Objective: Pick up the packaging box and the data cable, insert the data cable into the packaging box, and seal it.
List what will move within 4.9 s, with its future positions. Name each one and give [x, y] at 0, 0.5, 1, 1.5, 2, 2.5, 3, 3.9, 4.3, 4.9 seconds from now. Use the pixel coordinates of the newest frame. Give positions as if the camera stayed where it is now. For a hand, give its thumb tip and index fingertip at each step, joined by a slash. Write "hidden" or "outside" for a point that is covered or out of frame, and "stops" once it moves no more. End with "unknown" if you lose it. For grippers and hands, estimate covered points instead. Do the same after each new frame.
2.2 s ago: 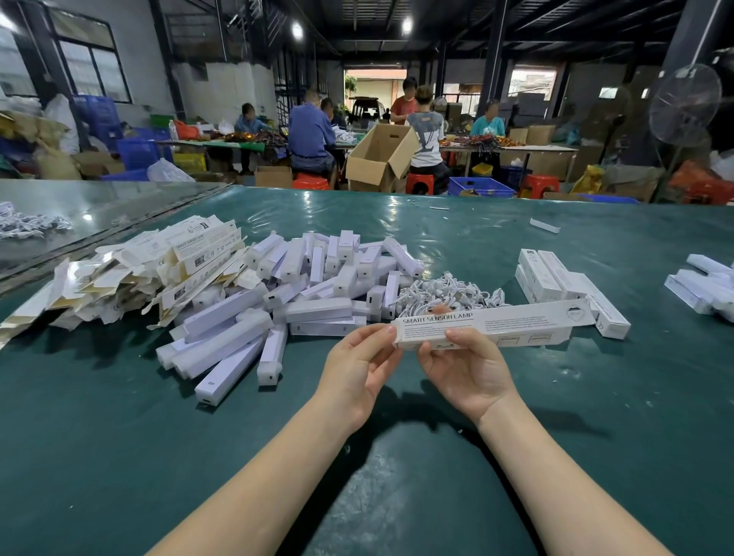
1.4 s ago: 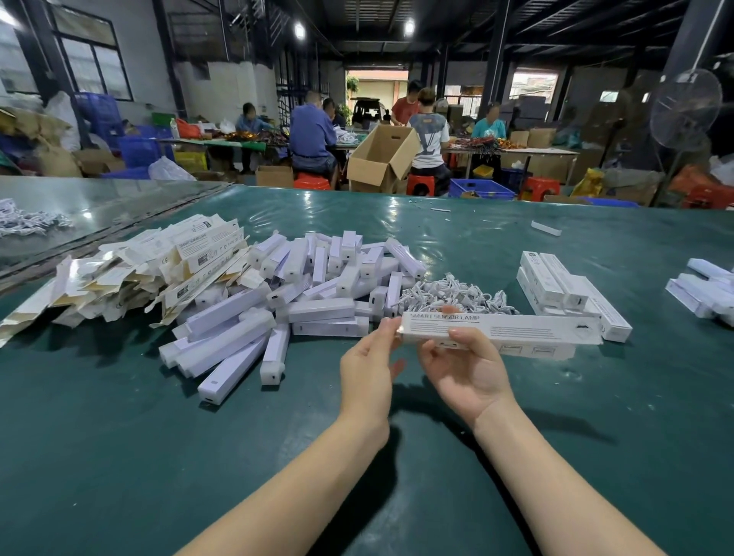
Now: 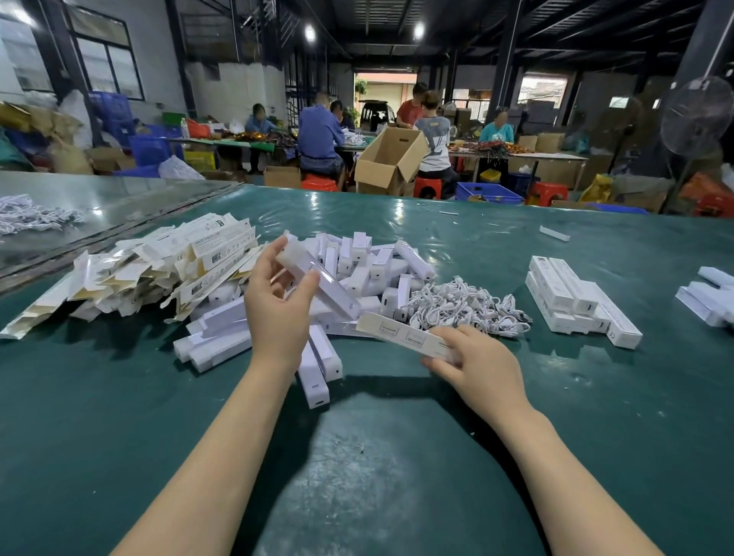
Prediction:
white printed packaging box: [413, 338] [414, 339] [417, 338] [414, 339] [413, 337] [410, 330] [387, 359] [405, 392] [359, 399] [363, 416]
white bar sensor lamp: [320, 279] [328, 293] [329, 301] [322, 294] [323, 300] hidden hidden hidden hidden hidden
coiled white data cable: hidden hidden hidden hidden hidden hidden [429, 337] [458, 359] [448, 359] [464, 372]
left hand: [311, 269]/[291, 234] [309, 286]/[291, 257] [312, 291]/[317, 283] [303, 285]/[305, 273] [304, 291]/[292, 277] [365, 297]/[364, 298] [343, 294]/[322, 296] [374, 320]/[376, 318] [390, 336]/[394, 327] [412, 360]/[413, 354]
right hand: [420, 349]/[425, 333] [418, 345]/[436, 335] [416, 348]/[440, 344] [416, 347]/[434, 342] [413, 348]/[432, 342] [413, 343]/[431, 339] [433, 325]/[429, 330] [473, 357]/[454, 347] [464, 352]/[460, 353] [449, 336]/[447, 336]

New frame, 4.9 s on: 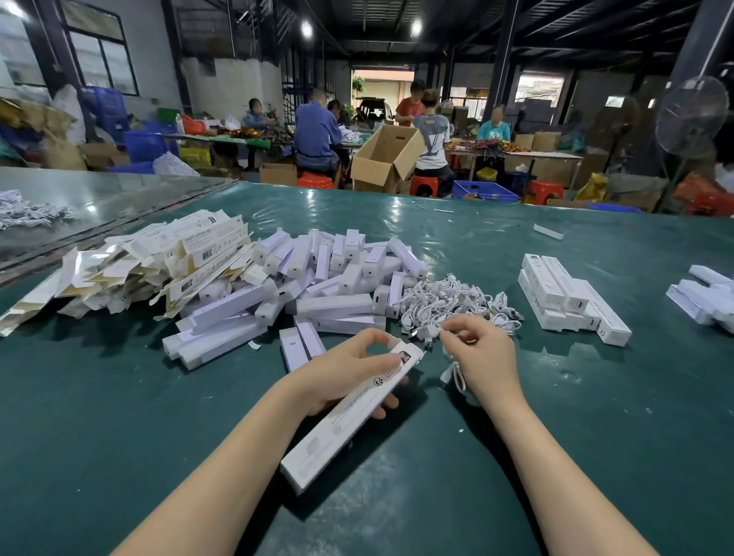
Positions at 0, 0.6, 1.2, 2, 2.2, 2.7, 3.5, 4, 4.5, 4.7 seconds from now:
white printed packaging box: [353, 413] [351, 414] [350, 414] [344, 414] [345, 411] [347, 410] [347, 400] [364, 356] [357, 317] [363, 311]
coiled white data cable: [454, 369] [425, 352] [419, 359] hidden hidden hidden hidden hidden hidden hidden
left hand: [402, 356]/[404, 350] [405, 367]/[403, 349] [405, 368]/[404, 351] [398, 369]/[398, 350] [396, 363]/[390, 340] [396, 351]/[406, 345] [391, 338]/[397, 319] [333, 294]/[316, 294] [309, 286]/[295, 280] [314, 282]/[300, 265]
right hand: [440, 333]/[438, 333] [411, 339]/[414, 322] [413, 360]/[412, 354] [405, 357]/[399, 330] [409, 347]/[401, 327] [401, 342]/[404, 331] [393, 333]/[385, 325] [351, 364]/[359, 326] [401, 340]/[408, 320] [416, 341]/[415, 316]

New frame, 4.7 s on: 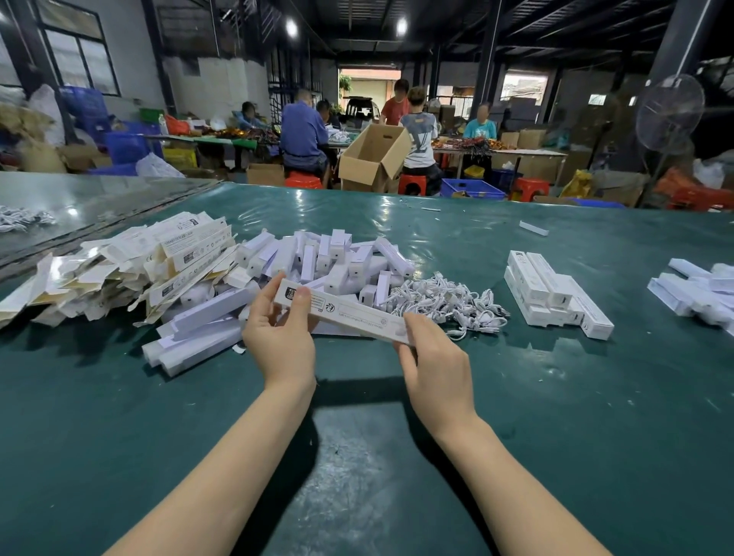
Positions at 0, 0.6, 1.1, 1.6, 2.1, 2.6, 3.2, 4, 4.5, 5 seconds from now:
white printed packaging box: [346, 313] [493, 238] [566, 287] stops
white printed packaging box: hidden hidden hidden hidden [190, 279] [230, 232] [437, 327] [432, 323] [439, 328] [446, 328]
left hand: [298, 284]/[283, 268] [349, 303]/[314, 275] [374, 326]/[371, 316] [370, 349]/[387, 345] [243, 286]/[235, 275] [214, 240]/[228, 226] [357, 328]/[360, 312] [403, 357]/[386, 340] [383, 334]/[384, 320] [386, 349]/[398, 316]
right hand: [402, 341]/[400, 317] [509, 281]/[521, 269] [584, 316]/[591, 302] [437, 349]/[423, 340] [438, 346]/[422, 341] [441, 346]/[425, 342] [481, 307]/[480, 311] [399, 328]/[410, 333] [426, 313]/[426, 318] [432, 329]/[444, 328]

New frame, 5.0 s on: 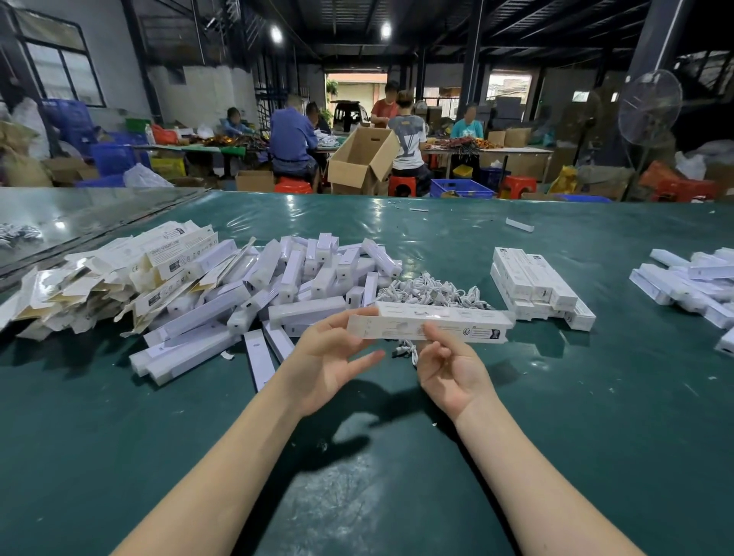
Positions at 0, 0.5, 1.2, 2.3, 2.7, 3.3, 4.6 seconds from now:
white printed packaging box: [430, 324] [445, 335] [449, 335] [445, 334] [452, 334] [468, 330] [393, 309]
white bar sensor lamp: [280, 342] [280, 342] [280, 342] [280, 342] [280, 342] [280, 342] [279, 280]
left hand: [371, 347]/[382, 315] [369, 334]/[394, 325] [350, 338]/[364, 335] [361, 307]/[362, 321] [355, 306]/[374, 297] [424, 357]/[403, 301] [301, 284]/[305, 284]
right hand: [417, 327]/[429, 325] [436, 304]/[428, 323] [415, 352]/[414, 316] [412, 341]/[411, 311] [400, 335]/[411, 311] [427, 319]/[422, 313] [410, 318]/[426, 340]

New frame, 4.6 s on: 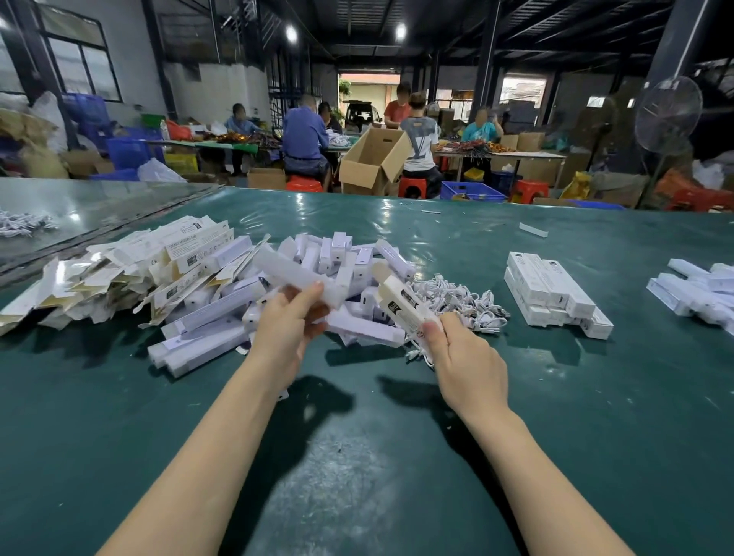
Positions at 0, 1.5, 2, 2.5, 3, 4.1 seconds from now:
white printed packaging box: [409, 310] [406, 335] [401, 354] [399, 365] [398, 352] [342, 351]
white bar sensor lamp: [300, 276] [323, 315] [316, 338] [317, 348] [337, 325] hidden
left hand: [318, 281]/[322, 282] [308, 324]/[329, 324] [294, 341]/[308, 342] [297, 349]/[305, 349] [346, 336]/[329, 308] [322, 289]/[318, 279]
right hand: [426, 319]/[441, 342] [423, 327]/[434, 354] [406, 338]/[444, 370] [398, 347]/[439, 375] [405, 337]/[441, 368] [440, 358]/[431, 357]

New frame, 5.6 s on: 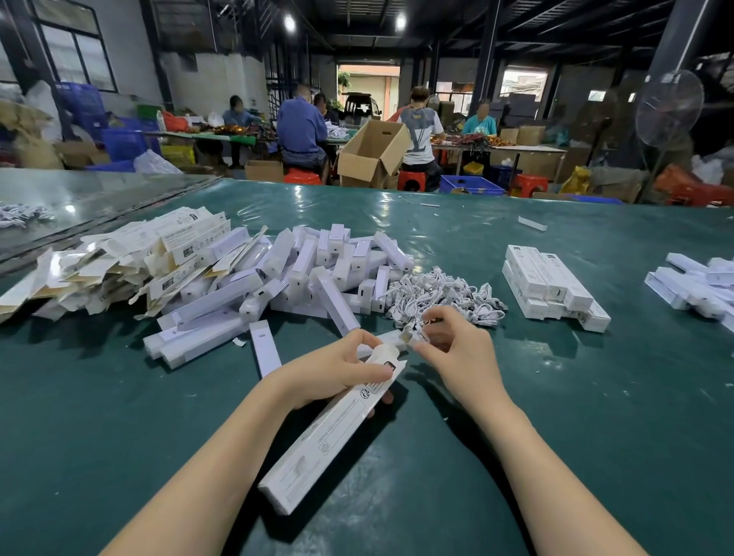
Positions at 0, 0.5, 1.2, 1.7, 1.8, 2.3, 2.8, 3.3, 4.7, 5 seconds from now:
white printed packaging box: [334, 425] [333, 425] [333, 411] [335, 410] [339, 410] [334, 413] [334, 415] [339, 413] [386, 370] [375, 347]
coiled white data cable: [415, 332] [408, 361] hidden hidden hidden hidden hidden hidden hidden hidden
left hand: [392, 370]/[386, 356] [393, 377]/[391, 359] [386, 348]/[379, 341] [389, 345]/[401, 340] [392, 345]/[401, 323] [389, 348]/[398, 346] [387, 349]/[399, 342] [396, 353]/[395, 328] [331, 292]/[338, 304] [341, 297]/[338, 277]
right hand: [409, 342]/[416, 325] [405, 372]/[387, 365] [395, 349]/[393, 334] [392, 343]/[389, 327] [396, 343]/[401, 316] [390, 332]/[399, 316] [387, 337]/[385, 335] [392, 340]/[395, 344] [360, 348]/[347, 326] [374, 344]/[365, 331]

